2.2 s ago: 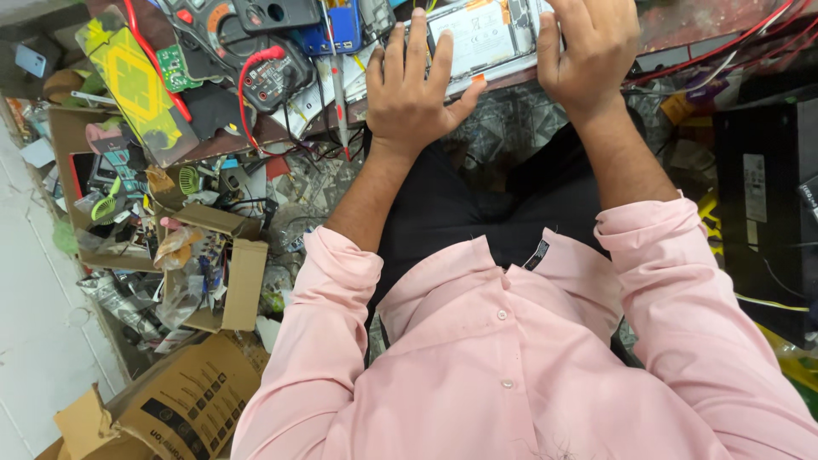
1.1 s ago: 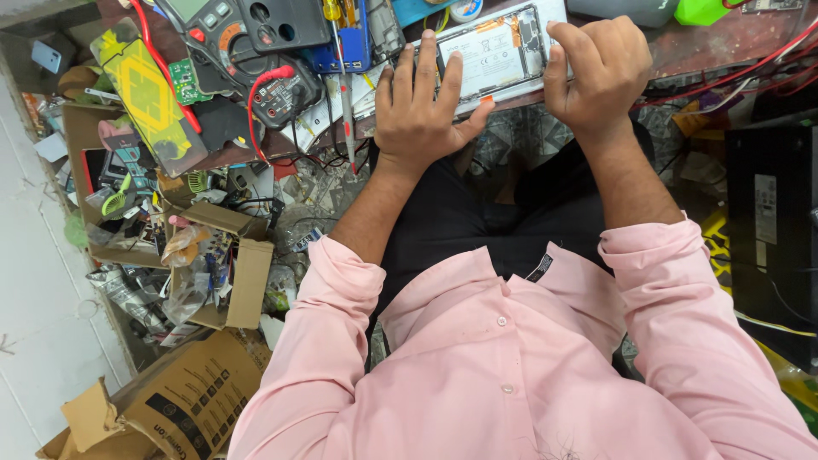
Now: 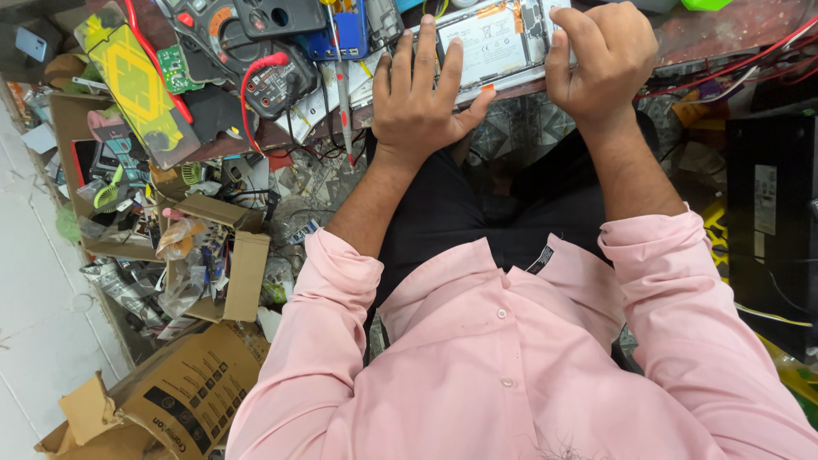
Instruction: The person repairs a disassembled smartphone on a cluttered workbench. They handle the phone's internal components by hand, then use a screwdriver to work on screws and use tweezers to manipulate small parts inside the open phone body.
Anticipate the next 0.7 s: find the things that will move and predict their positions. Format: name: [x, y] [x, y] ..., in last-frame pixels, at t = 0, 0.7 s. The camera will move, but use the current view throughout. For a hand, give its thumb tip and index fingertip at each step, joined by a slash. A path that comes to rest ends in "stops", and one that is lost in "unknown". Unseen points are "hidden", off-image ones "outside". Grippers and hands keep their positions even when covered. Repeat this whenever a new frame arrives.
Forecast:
right hand: [562, 33]/[559, 16] [574, 21]/[569, 9]

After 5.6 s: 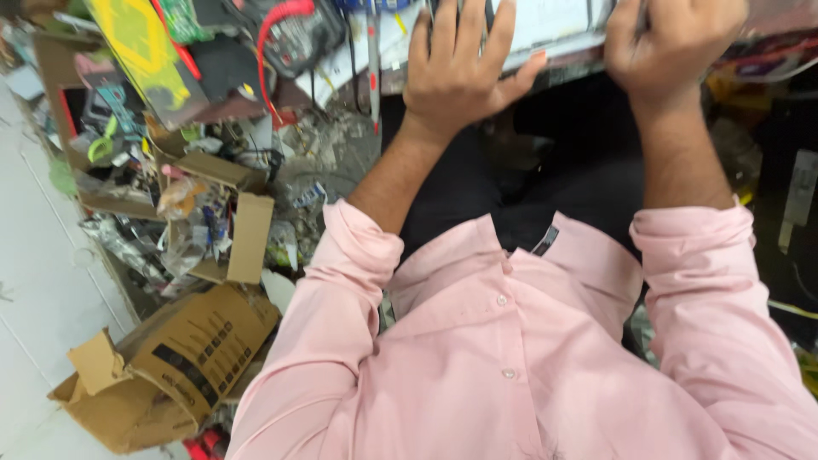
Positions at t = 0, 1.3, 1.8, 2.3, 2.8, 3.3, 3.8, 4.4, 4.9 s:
blue precision screwdriver: hidden hidden hidden hidden hidden hidden [533, 190] [606, 139] [600, 131]
left hand: [535, 47]/outside [538, 47]/outside [544, 33]/outside [562, 28]/outside [564, 25]/outside [565, 24]/outside [504, 84]/[483, 34] [699, 351]/[654, 375] outside
right hand: outside outside [592, 51]/[597, 46] [452, 66]/[462, 7] [455, 48]/outside [461, 44]/[464, 2] [534, 198]/[510, 175] [571, 167]/[563, 126] [574, 146]/[565, 111]

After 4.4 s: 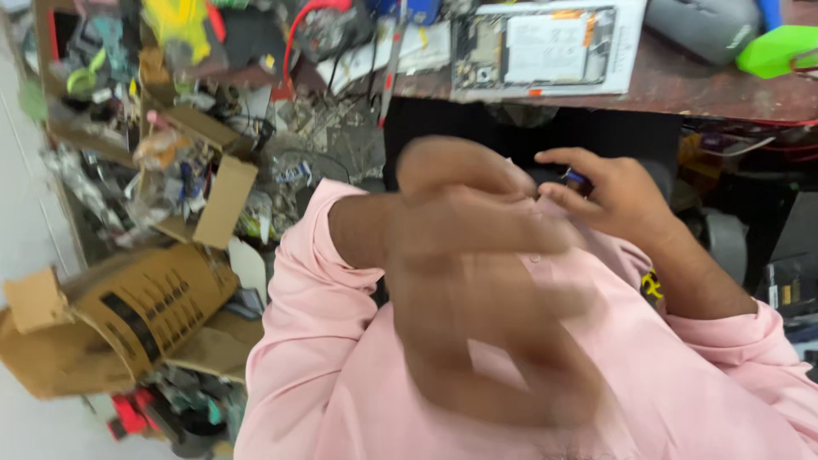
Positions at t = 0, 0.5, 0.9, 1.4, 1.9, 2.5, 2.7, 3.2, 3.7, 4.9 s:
blue precision screwdriver: [575, 178] [571, 170] [598, 140] [634, 99] [675, 53] [644, 73] [635, 74] [626, 79] stops
left hand: [596, 350]/[562, 364] outside [631, 119]/[595, 109] [505, 49]/[479, 51] [501, 47]/[467, 46] [580, 110]/[578, 65] [578, 106]/[573, 66] [585, 94]/[581, 63] [588, 91]/[575, 62] [588, 86]/[566, 76]
right hand: [541, 197]/[542, 159] [547, 178]/[545, 146] [679, 64]/[671, 70] [683, 33]/[662, 67] [698, 51]/[768, 12] [631, 83]/[682, 62] [623, 80]/[665, 64] [612, 87]/[652, 75] [614, 79]/[653, 68] [605, 94]/[649, 48]

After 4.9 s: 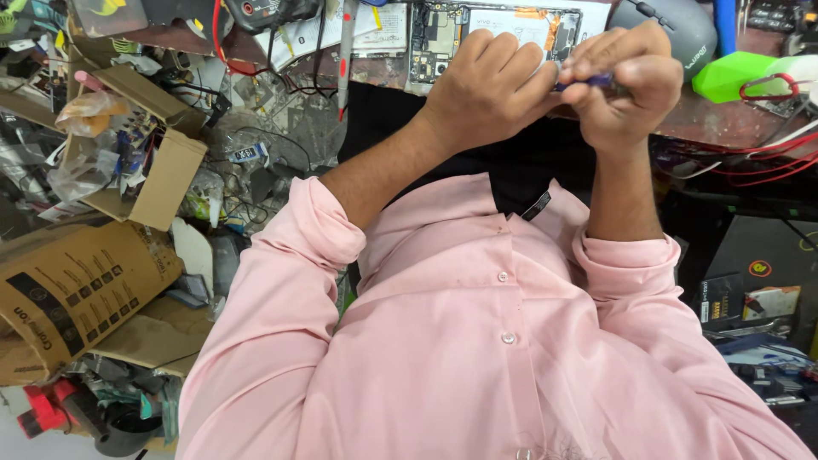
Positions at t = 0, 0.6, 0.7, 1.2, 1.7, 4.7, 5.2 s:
blue precision screwdriver: [594, 82] [583, 75] [588, 66] [584, 68] [598, 72] [636, 45] [620, 82]
left hand: [557, 90]/[536, 77] [551, 93]/[541, 72] [553, 95]/[542, 70] [548, 92]/[544, 59] [545, 100]/[540, 68] unknown
right hand: [573, 100]/[621, 55] [563, 86]/[607, 65] [579, 67]/[636, 27] [561, 93]/[613, 52] [582, 74]/[650, 39] [614, 53]/[716, 23] [600, 86]/[662, 71]

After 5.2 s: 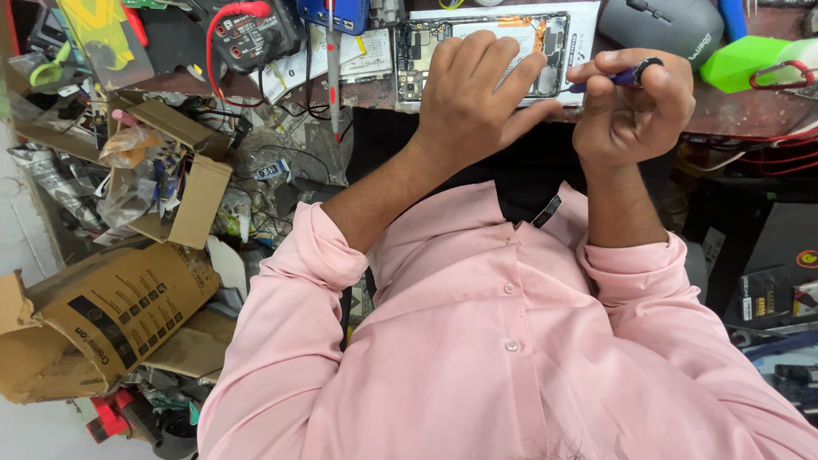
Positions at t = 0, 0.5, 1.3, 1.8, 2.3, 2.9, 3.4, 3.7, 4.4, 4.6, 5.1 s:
blue precision screwdriver: [617, 79] [615, 80] [601, 87] [605, 77] [589, 83] [598, 81] [598, 70] [605, 71] [634, 67] [646, 61] [616, 52]
left hand: [549, 109]/[538, 58] [552, 104]/[539, 60] [558, 99]/[537, 62] [559, 97]/[534, 62] [559, 97]/[534, 62] [557, 100]/[534, 63] [558, 100]/[536, 63] [555, 103]/[539, 61] [556, 97]/[552, 90] [560, 88]/[556, 79] [551, 66]/[534, 53]
right hand: [597, 84]/[659, 66] [599, 86]/[654, 69] [569, 97]/[619, 81] [593, 84]/[630, 60] [585, 95]/[615, 74] [606, 93]/[637, 65] [594, 85]/[657, 46] [603, 74]/[643, 42] [643, 77]/[745, 49] [653, 68]/[761, 44] [614, 55]/[674, 33]

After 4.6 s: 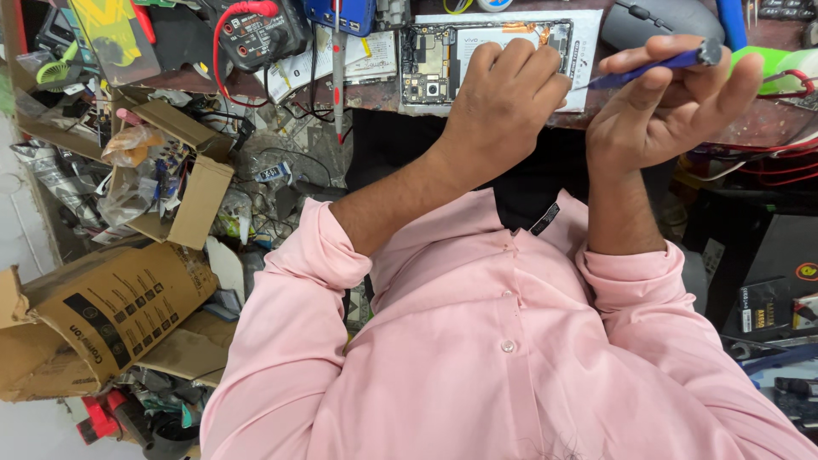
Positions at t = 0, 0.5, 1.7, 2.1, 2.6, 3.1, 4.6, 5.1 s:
blue precision screwdriver: [645, 70] [616, 60] [590, 67] [596, 74] [597, 70] [593, 64] [629, 62] [624, 59]
left hand: [560, 95]/[557, 86] [551, 73]/[535, 60] [554, 81]/[535, 69] [558, 87]/[535, 78] [560, 87]/[536, 80] [555, 82]/[541, 71] [554, 92]/[530, 85] [556, 90]/[528, 91]
right hand: [653, 77]/[760, 56] [614, 64]/[673, 42] [574, 78]/[616, 61] [577, 90]/[621, 69] [598, 75]/[630, 57] [579, 72]/[626, 58] [629, 66]/[727, 50] [624, 57]/[714, 22]

